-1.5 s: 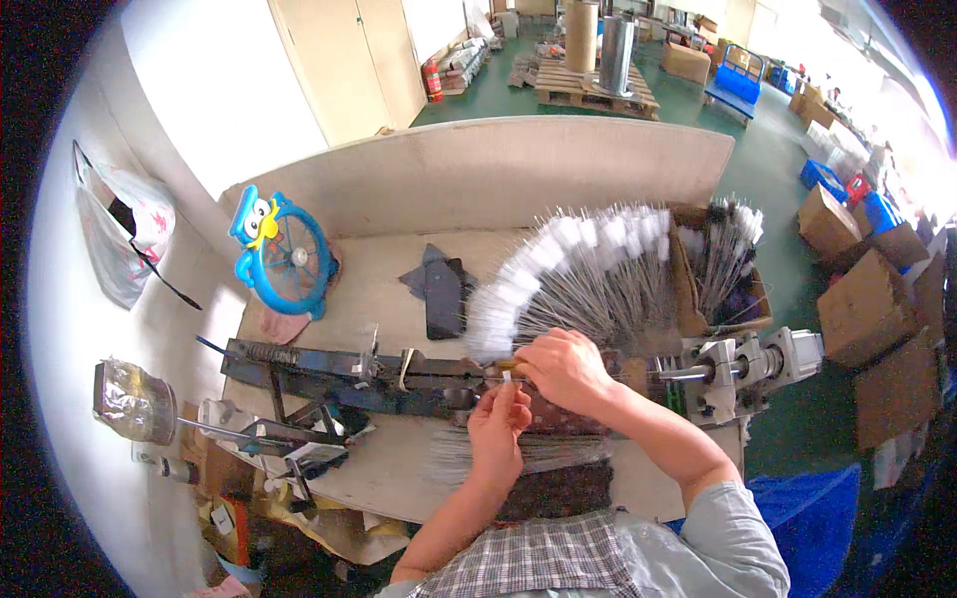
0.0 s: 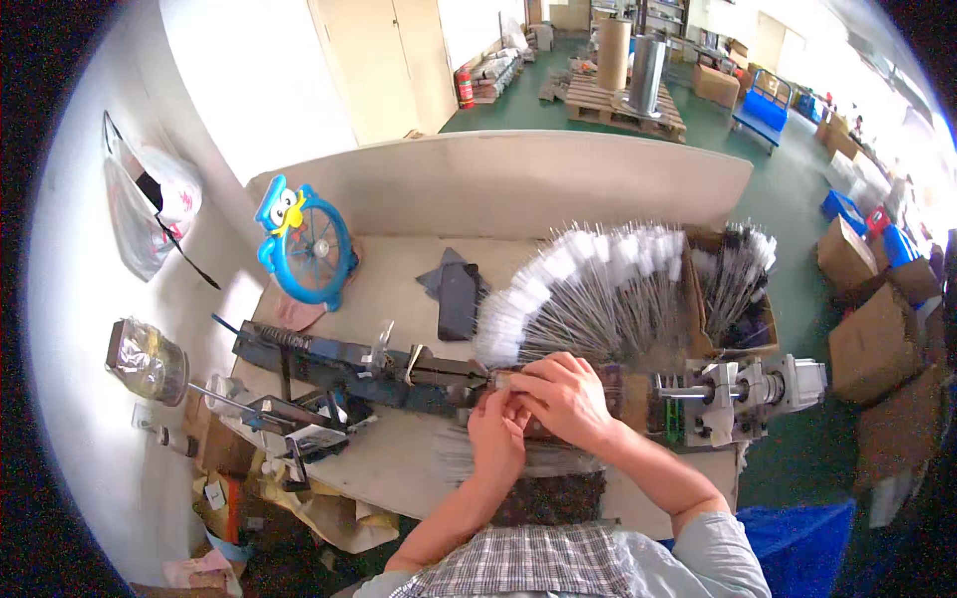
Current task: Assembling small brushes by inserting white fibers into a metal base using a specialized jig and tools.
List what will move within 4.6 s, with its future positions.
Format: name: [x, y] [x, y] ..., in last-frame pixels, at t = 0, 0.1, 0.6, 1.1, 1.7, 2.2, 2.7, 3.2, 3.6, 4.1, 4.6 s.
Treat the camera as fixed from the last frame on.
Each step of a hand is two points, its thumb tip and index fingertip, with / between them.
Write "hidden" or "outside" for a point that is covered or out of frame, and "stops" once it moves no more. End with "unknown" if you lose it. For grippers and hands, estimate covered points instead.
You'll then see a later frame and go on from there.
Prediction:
white-bristle wire brush: [502, 381] [509, 380] [514, 381] [517, 379] [537, 382] [537, 382] [537, 382] [537, 382] [546, 404] hidden hidden
white jig lever handle: hidden hidden hidden hidden hidden [508, 424] [508, 424] [472, 401] [447, 409] stops
left hand: [507, 389]/[508, 388] [506, 386]/[509, 388] [506, 388]/[509, 388] [496, 385]/[508, 381] [492, 404]/[508, 396] [271, 463]/[289, 468] [375, 459]/[384, 455] [452, 380]/[481, 395] [607, 421]/[610, 405] [626, 340]/[626, 337] [554, 437]/[564, 426]
right hand: [527, 398]/[521, 379] [530, 396]/[523, 378] [529, 395]/[528, 375] [536, 397]/[535, 378] [569, 414]/[563, 396] [563, 460]/[562, 453] [561, 460]/[562, 453] [567, 459]/[563, 454] [567, 454]/[564, 448] [596, 460]/[591, 443] [653, 386]/[654, 380]

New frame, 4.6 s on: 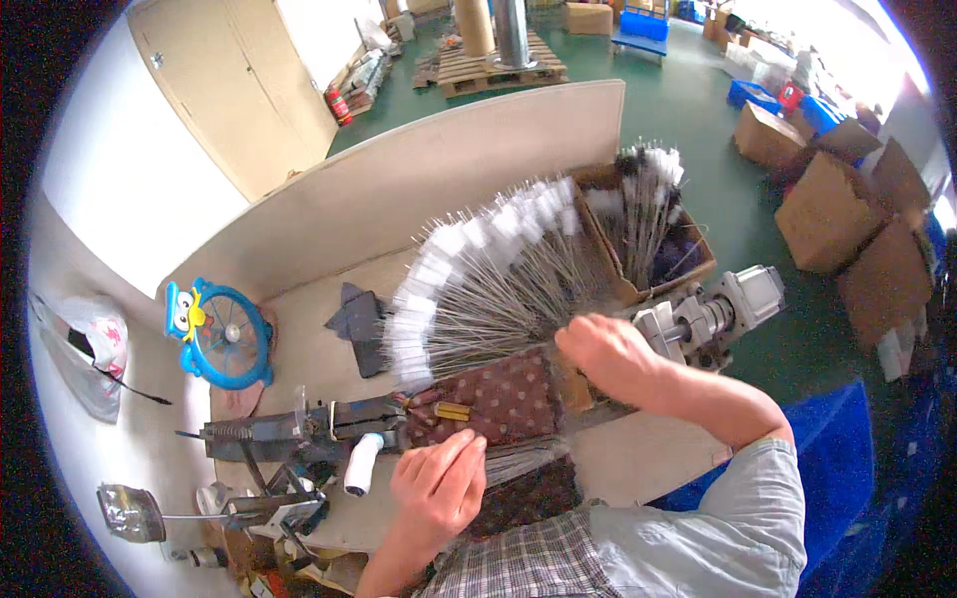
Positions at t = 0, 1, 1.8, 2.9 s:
small yellow hand tool: [452, 411] [446, 415] hidden [461, 433]
white jig lever handle: [362, 463] [362, 463] [433, 449] [435, 448]
thin metal wire stem: hidden [477, 405] [491, 392] [499, 387]
left hand: [477, 456]/[478, 446] [473, 469]/[471, 458] [438, 439]/[444, 448] [327, 492]/[337, 494]
right hand: [577, 360]/[575, 354] [465, 418]/[466, 408] [437, 415]/[432, 411] [486, 428]/[469, 421]

